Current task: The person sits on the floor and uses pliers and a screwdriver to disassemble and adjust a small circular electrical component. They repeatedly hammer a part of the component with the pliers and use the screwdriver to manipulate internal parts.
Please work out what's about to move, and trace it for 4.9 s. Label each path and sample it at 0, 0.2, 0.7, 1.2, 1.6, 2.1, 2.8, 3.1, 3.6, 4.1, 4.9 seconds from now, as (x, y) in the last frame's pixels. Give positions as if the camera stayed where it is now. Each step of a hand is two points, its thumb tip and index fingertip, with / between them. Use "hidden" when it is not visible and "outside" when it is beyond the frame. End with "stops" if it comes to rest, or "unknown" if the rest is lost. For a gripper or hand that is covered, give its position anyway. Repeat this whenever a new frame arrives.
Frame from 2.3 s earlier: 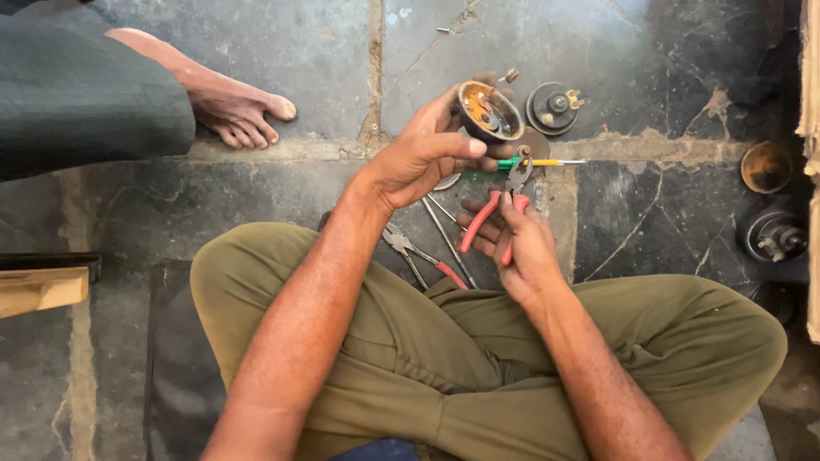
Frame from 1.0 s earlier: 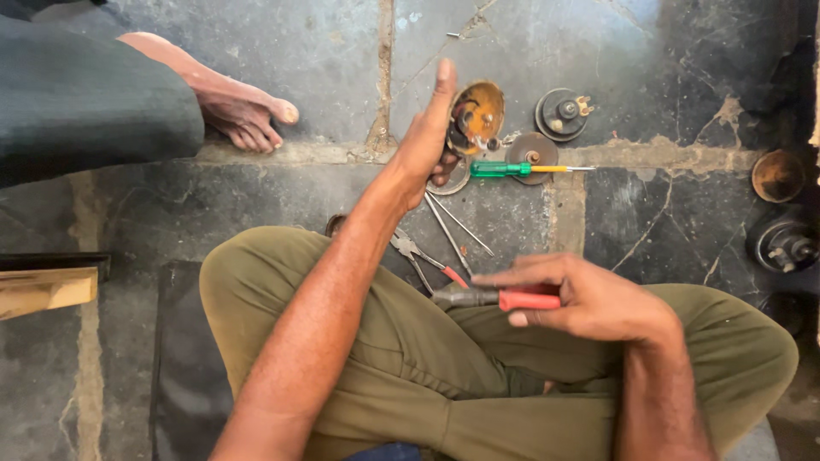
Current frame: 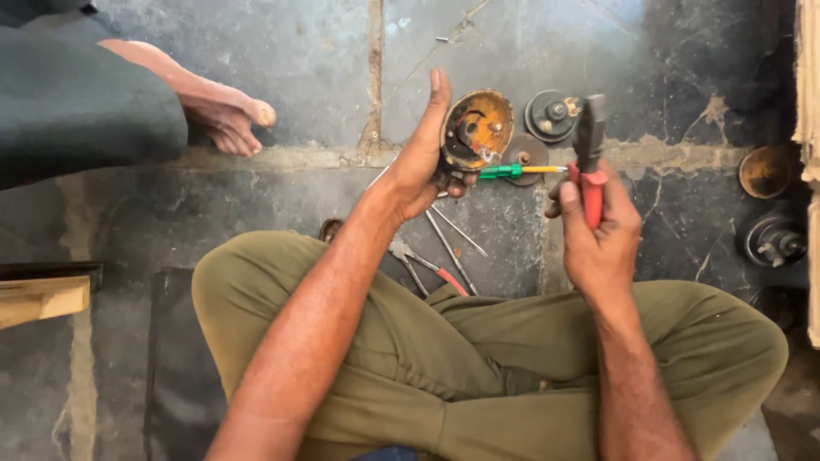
rusty round horn housing: (477, 129) (480, 137) (478, 145) (474, 130) (485, 145) (487, 158) (474, 122) (461, 116) (498, 149) (497, 149) (437, 149)
pliers with two red handles: (589, 166) (589, 177) (530, 191) (546, 167) (528, 171) (531, 187) (561, 167) (517, 197) (497, 212) stops
left hand: (432, 78)/(478, 148) (449, 80)/(475, 142) (459, 91)/(490, 147) (449, 89)/(477, 129) (471, 109)/(481, 118) (475, 116)/(477, 143) (438, 89)/(479, 124) (423, 81)/(473, 107) (487, 114)/(501, 119) (495, 125)/(497, 127) (424, 80)/(441, 113)
right hand: (566, 179)/(572, 157) (587, 185)/(598, 147) (549, 211)/(532, 160) (564, 187)/(570, 139) (531, 189)/(551, 143) (549, 203)/(544, 158) (542, 188)/(529, 167) (510, 220)/(488, 200) (492, 225)/(482, 235) (488, 220)/(488, 235) (494, 222)/(484, 243)

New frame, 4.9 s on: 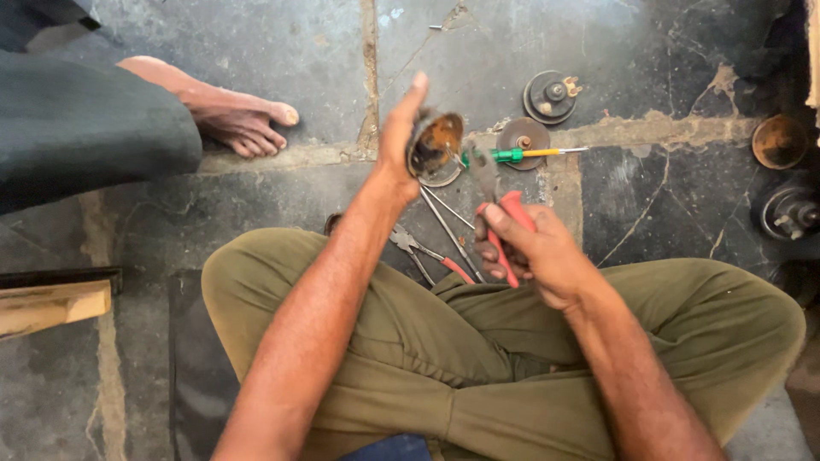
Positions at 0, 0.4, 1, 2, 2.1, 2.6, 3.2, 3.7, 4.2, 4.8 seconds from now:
rusty round horn housing: (436, 143) (419, 123) (467, 147) (472, 164) (471, 161) (443, 124) (447, 110) (492, 135) stops
pliers with two red handles: (497, 205) (497, 196) (487, 219) (491, 220) (491, 220) (486, 219) (527, 180) (540, 162) (531, 159) (528, 158)
left hand: (417, 76)/(438, 107) (370, 74)/(419, 101) (449, 84)/(481, 138) (471, 111)/(447, 163) (466, 108)/(450, 162) (376, 77)/(459, 111) (392, 72)/(460, 91) (466, 109)/(489, 105) (465, 112)/(484, 107) (472, 119)/(483, 110)
right hand: (493, 212)/(485, 233) (493, 215)/(473, 207) (483, 226)/(474, 243) (486, 224)/(476, 236) (481, 226)/(475, 240) (487, 238)/(495, 225) (512, 193)/(529, 147) (528, 193)/(558, 131) (540, 191)/(545, 135) (550, 198)/(545, 134)

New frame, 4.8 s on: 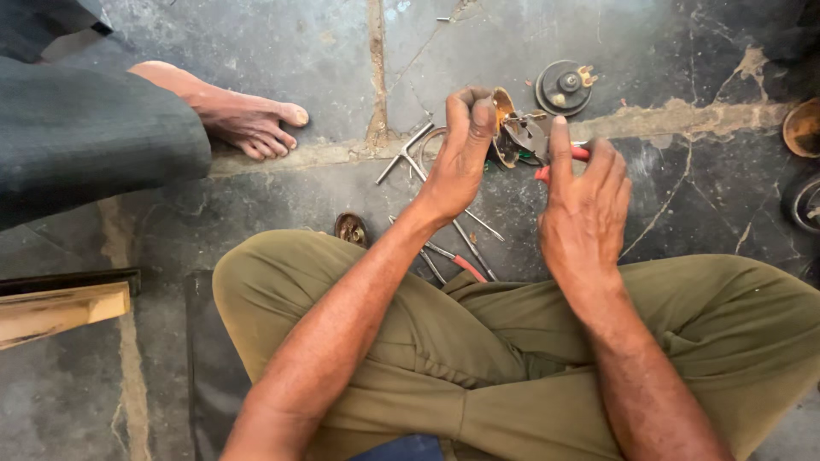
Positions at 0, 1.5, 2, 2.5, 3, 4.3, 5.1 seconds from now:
rusty round horn housing: (504, 128) (491, 117) (447, 111) (467, 148) (486, 177) (493, 183) (494, 195)
pliers with two red handles: (541, 147) (535, 166) (550, 155) (545, 180) (553, 192) stops
thin metal rod: (483, 224) (483, 224) (483, 224) (483, 224) (478, 220) (523, 129) (523, 158)
left hand: (479, 109)/(492, 98) (485, 106)/(493, 93) (389, 82)/(463, 101) (471, 109)/(478, 128) (491, 156)/(482, 157) (510, 185)/(534, 160) (497, 193)/(511, 183)
right hand: (564, 190)/(558, 123) (541, 180)/(547, 145) (563, 191)/(569, 129) (553, 197)/(569, 173) (502, 247)/(502, 237) (555, 156)/(566, 152) (447, 294)/(465, 257)

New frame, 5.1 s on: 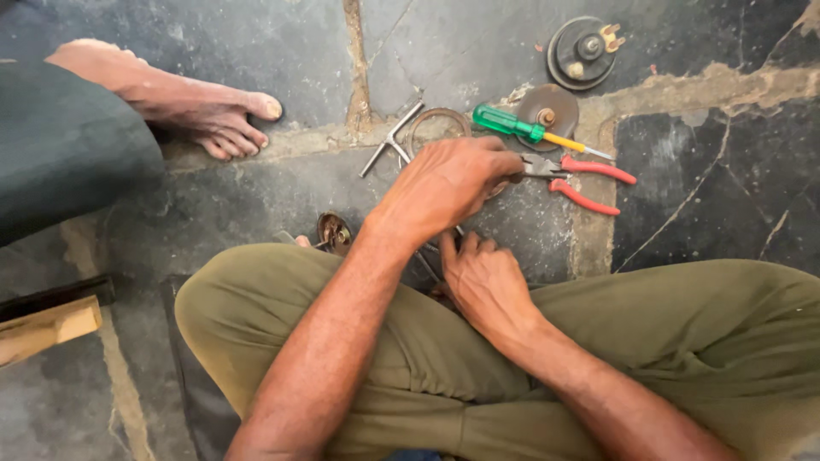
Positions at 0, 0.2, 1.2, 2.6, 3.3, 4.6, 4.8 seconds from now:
rusty round horn housing: (493, 187) (494, 186) (492, 175) stops
pliers with one bare metal handle: (429, 264) (429, 264) (475, 258) outside outside (747, 198) (589, 202)
thin metal rod: (527, 168) (538, 172) (531, 147) (544, 158) (546, 159) (537, 161) (530, 165)
left hand: (496, 185)/(515, 171) (486, 181)/(509, 169) (475, 163)/(504, 143) (486, 164)/(508, 146) (487, 166)/(505, 155) (480, 168)/(502, 156) (476, 169)/(502, 155)
right hand: (441, 289)/(461, 248) (451, 281)/(451, 254) (442, 286)/(425, 267) (689, 250)/outside (659, 245)/(811, 190) (662, 267)/outside (607, 245)/(715, 170)

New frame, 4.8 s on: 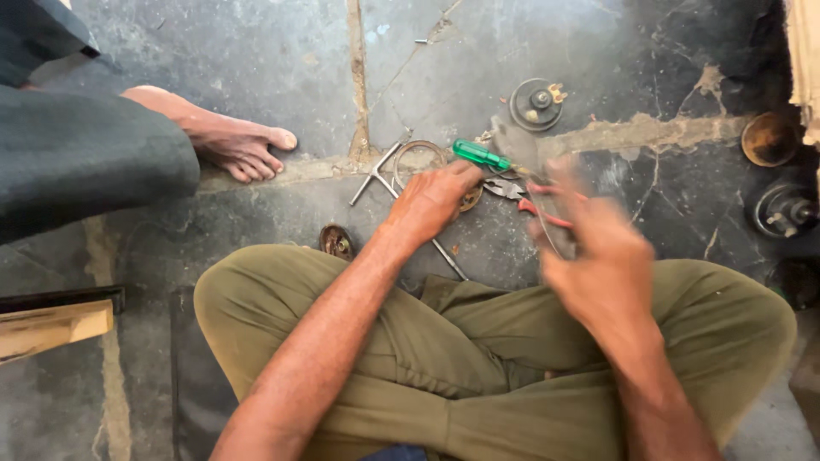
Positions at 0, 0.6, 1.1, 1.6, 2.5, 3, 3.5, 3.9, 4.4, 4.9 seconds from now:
pliers with one bare metal handle: (532, 186) (520, 191) (508, 199) (508, 199) (508, 199) (508, 199) (508, 195) (507, 190) (512, 180) (728, 167)
thin metal rod: (493, 175) (492, 190) (497, 188) (527, 165) (527, 188) (491, 187) (494, 166) (496, 173) (514, 184) (518, 181)
left hand: (456, 193)/(475, 181) (446, 197)/(473, 158) (442, 211)/(472, 168) (448, 211)/(479, 168) (457, 215)/(470, 152) (479, 197)/(497, 178) (470, 189)/(493, 176) (473, 193)/(501, 181) (469, 194)/(493, 181) (474, 190)/(489, 182)
right hand: (549, 218)/(600, 151) (510, 220)/(552, 172) (520, 176)/(519, 171) (564, 130)/(558, 149) (541, 187)/(541, 183) (502, 181)/(507, 176) (493, 241)/(528, 203) (494, 236)/(529, 183) (503, 219)/(536, 187) (632, 235)/(721, 176)

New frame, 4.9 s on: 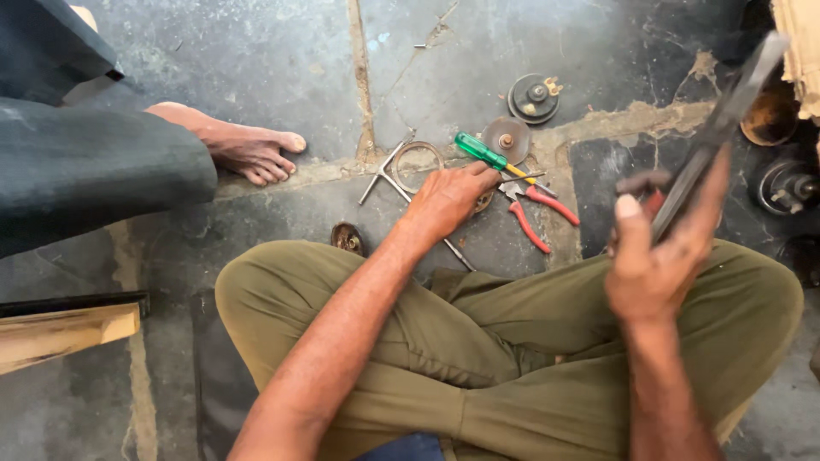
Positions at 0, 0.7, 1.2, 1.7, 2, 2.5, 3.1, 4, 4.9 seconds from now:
rusty round horn housing: (482, 200) (478, 196) (476, 190) (472, 191) (468, 193) (469, 187) (463, 190) (463, 186) (460, 200)
pliers with one bare metal handle: (711, 141) (741, 267) (765, 228) (772, 222) (573, 167) (620, 153) (602, 187) (516, 183) (502, 208)
thin metal rod: (520, 178) (515, 177) (509, 173) (504, 172) (496, 171) (504, 161) (499, 164) (493, 177) (485, 167)
left hand: (478, 188)/(492, 181) (470, 192)/(490, 176) (465, 188)/(481, 177) (458, 189)/(478, 175) (455, 187)/(479, 171) (457, 185)/(475, 171) (450, 187)/(467, 175) (460, 201)/(476, 155) (449, 214)/(454, 166)
right hand: (628, 213)/(707, 151) (630, 229)/(672, 217) (599, 229)/(687, 178) (639, 228)/(739, 204) (566, 229)/(610, 160) (586, 211)/(655, 158) (543, 211)/(589, 153) (508, 222)/(549, 159) (509, 130)/(517, 89)

